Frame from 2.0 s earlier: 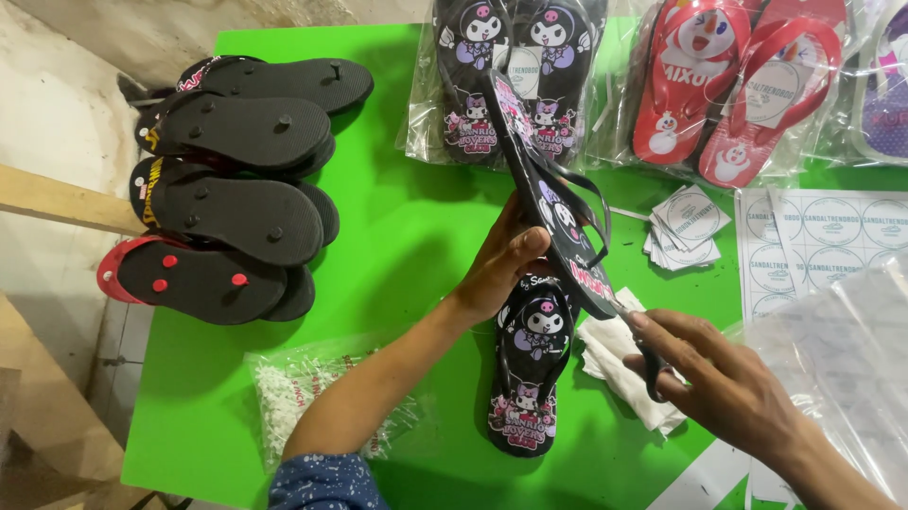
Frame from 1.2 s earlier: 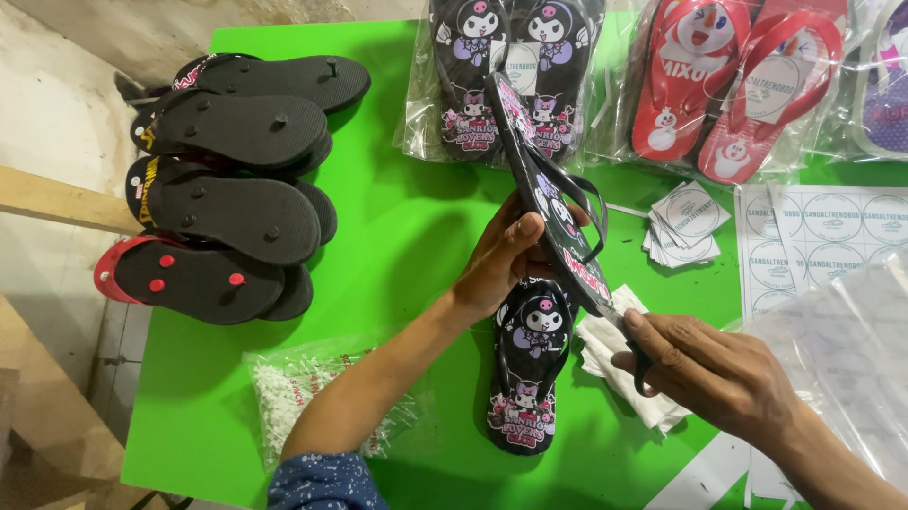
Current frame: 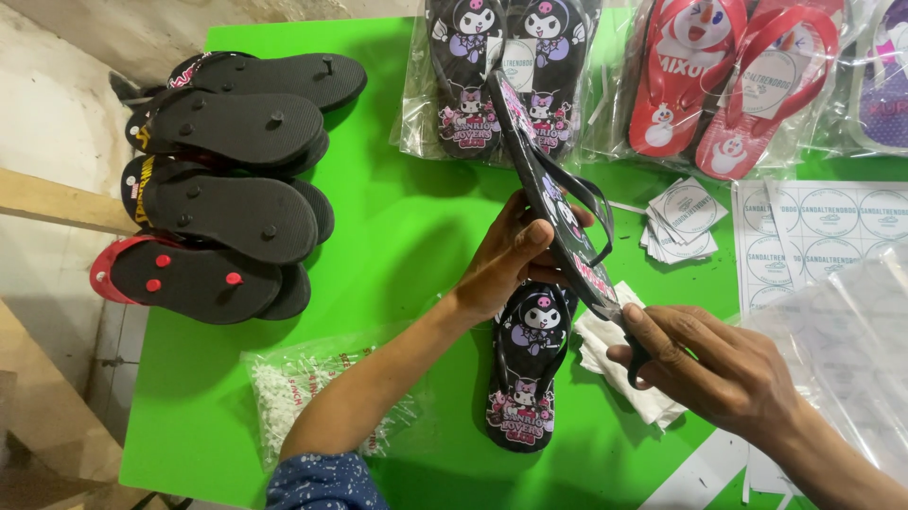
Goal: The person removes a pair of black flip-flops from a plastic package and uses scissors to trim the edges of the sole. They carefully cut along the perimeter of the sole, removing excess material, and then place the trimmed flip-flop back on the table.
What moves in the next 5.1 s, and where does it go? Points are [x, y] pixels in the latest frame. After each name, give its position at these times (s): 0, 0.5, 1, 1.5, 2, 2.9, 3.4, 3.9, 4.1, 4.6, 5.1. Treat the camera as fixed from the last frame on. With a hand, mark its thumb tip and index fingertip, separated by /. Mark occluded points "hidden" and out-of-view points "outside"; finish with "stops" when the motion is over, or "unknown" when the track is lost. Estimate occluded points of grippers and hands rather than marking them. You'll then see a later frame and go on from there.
left hand: [545, 234]/[563, 198] [551, 240]/[566, 198] [558, 246]/[568, 184] [561, 254]/[559, 178] [565, 259]/[567, 182] [573, 280]/[563, 183] [578, 302]/[562, 187] [582, 309]/[553, 191] [583, 308]/[554, 195] [584, 312]/[551, 201] [589, 315]/[555, 208]

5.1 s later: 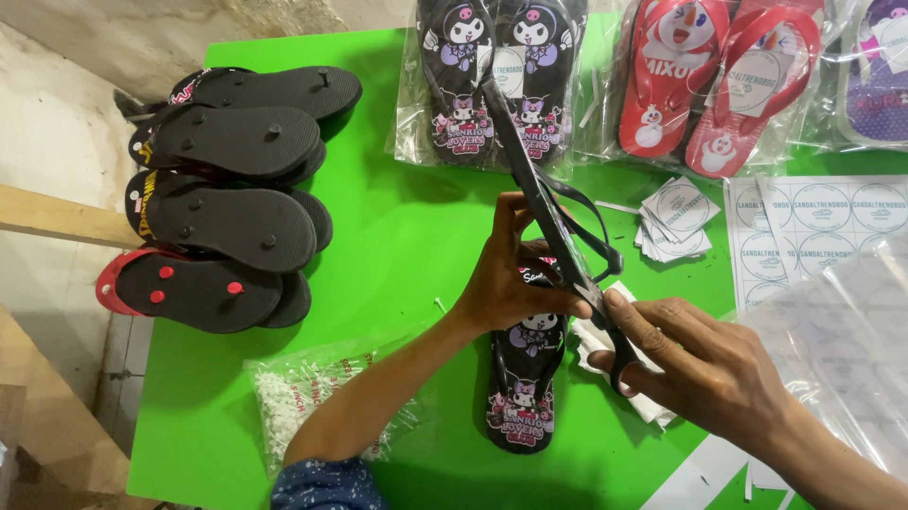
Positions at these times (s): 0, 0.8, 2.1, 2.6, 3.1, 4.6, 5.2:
black Kuromi print flip-flop: [539, 203] [544, 207] [555, 208] [560, 214] [549, 210] [553, 200] [540, 198]
black-handled scissors: [613, 331] [615, 330] [618, 324] [617, 320] [622, 327] [661, 309] [636, 342]
left hand: [579, 317]/[544, 212] [585, 321]/[547, 215] [590, 313]/[559, 215] [593, 320]/[562, 221] [564, 297]/[565, 199] [490, 218]/[579, 205] [478, 208]/[565, 188]
right hand: [606, 362]/[607, 303] [609, 362]/[608, 298] [611, 355]/[615, 292] [615, 346]/[613, 285] [608, 349]/[615, 286] [635, 349]/[656, 272] [623, 366]/[625, 305]

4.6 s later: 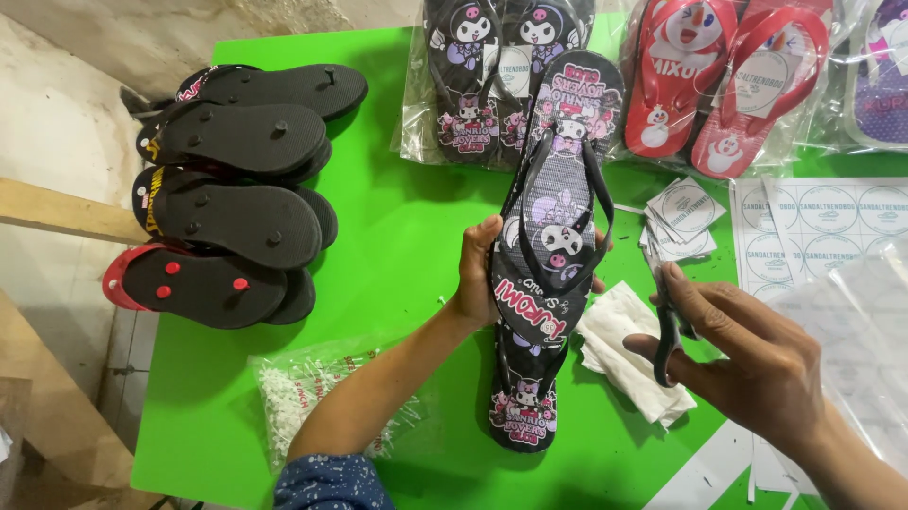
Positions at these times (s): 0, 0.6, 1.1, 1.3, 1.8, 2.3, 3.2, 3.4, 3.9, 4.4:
black Kuromi print flip-flop: [558, 200] [545, 198] [540, 212] [539, 212] [546, 201] [541, 183] [540, 186] [544, 187] [550, 192] [551, 194]
black-handled scissors: [664, 309] [639, 341] [608, 345] [610, 341] [647, 325] [642, 323] [626, 320] stops
left hand: [495, 218]/[584, 205] [483, 207]/[569, 188] [472, 202]/[561, 195] [480, 205]/[558, 195] [511, 234]/[497, 250] [539, 221]/[544, 184] [530, 222]/[534, 209] [537, 224]/[539, 206] [542, 227]/[542, 217] [545, 228]/[546, 210]
right hand: [638, 349]/[660, 272] [626, 366]/[628, 304] [612, 352]/[602, 332] [622, 349]/[605, 332] [620, 361]/[640, 290] [625, 361]/[640, 291] [626, 360]/[625, 293] [623, 359]/[626, 289] [628, 363]/[625, 292] [632, 363]/[626, 292]

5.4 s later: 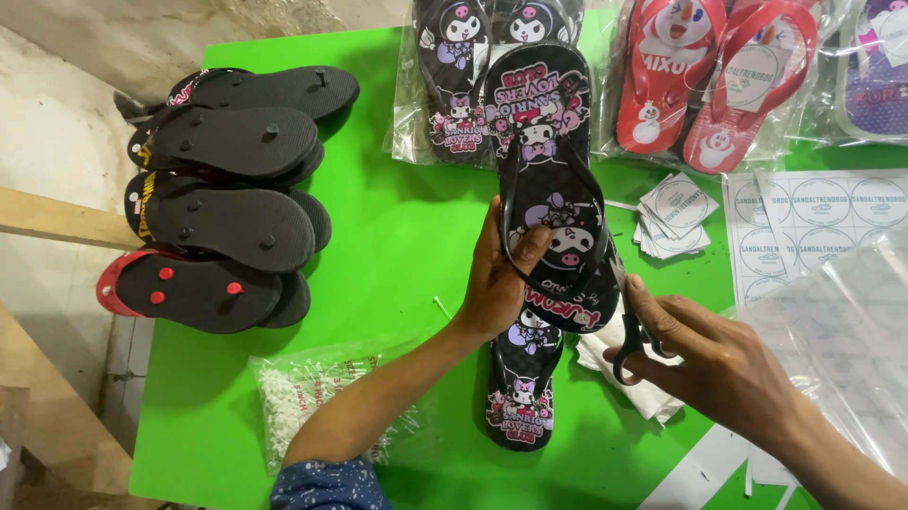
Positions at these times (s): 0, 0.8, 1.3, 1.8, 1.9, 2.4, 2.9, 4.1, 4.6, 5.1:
black Kuromi print flip-flop: [549, 194] [559, 200] [561, 201] [573, 212] [573, 212] [611, 231] [645, 282] [595, 265] [476, 188] [491, 186]
black-handled scissors: [630, 316] [634, 312] [636, 312] [638, 312] [641, 312] [723, 264] [801, 209] [755, 216] [617, 313] [630, 321]
left hand: [544, 233]/[545, 210] [548, 237]/[549, 209] [551, 240]/[553, 209] [559, 245]/[563, 216] [559, 245]/[566, 216] [580, 271]/[582, 241] [578, 309]/[605, 285] [559, 228]/[617, 244] [537, 251]/[538, 199] [546, 247]/[543, 235]
right hand: [631, 364]/[624, 284] [635, 360]/[624, 279] [637, 358]/[626, 277] [639, 351]/[629, 274] [640, 355]/[630, 274] [701, 319]/[724, 223] [765, 278]/[807, 144] [735, 217]/[738, 152] [591, 343]/[589, 260] [622, 365]/[628, 291]

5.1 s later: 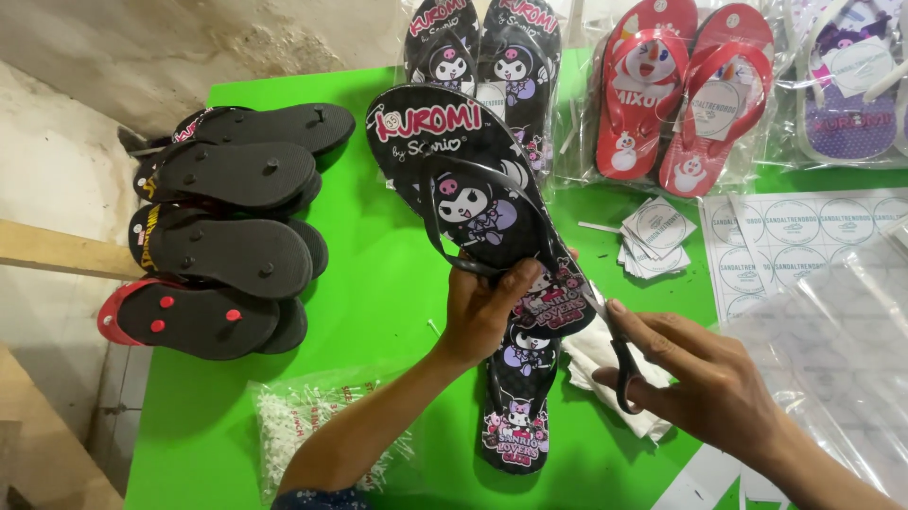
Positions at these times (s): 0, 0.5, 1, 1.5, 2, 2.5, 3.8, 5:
black Kuromi print flip-flop: [481, 213] [482, 215] [481, 217] [485, 216] [488, 219] [492, 220] [504, 226] [505, 223]
left hand: [533, 270]/[530, 259] [526, 268]/[516, 283] [526, 269]/[519, 280] [531, 270]/[521, 286] [535, 274]/[524, 282] [538, 278]/[530, 283] [549, 284]/[541, 281] [545, 281]/[544, 281]
right hand: [610, 383]/[612, 311] [601, 379]/[600, 319] [597, 382]/[595, 316] [598, 384]/[594, 315] [599, 384]/[595, 317] [598, 383]/[596, 315] [600, 381]/[596, 310] [596, 380]/[594, 303]

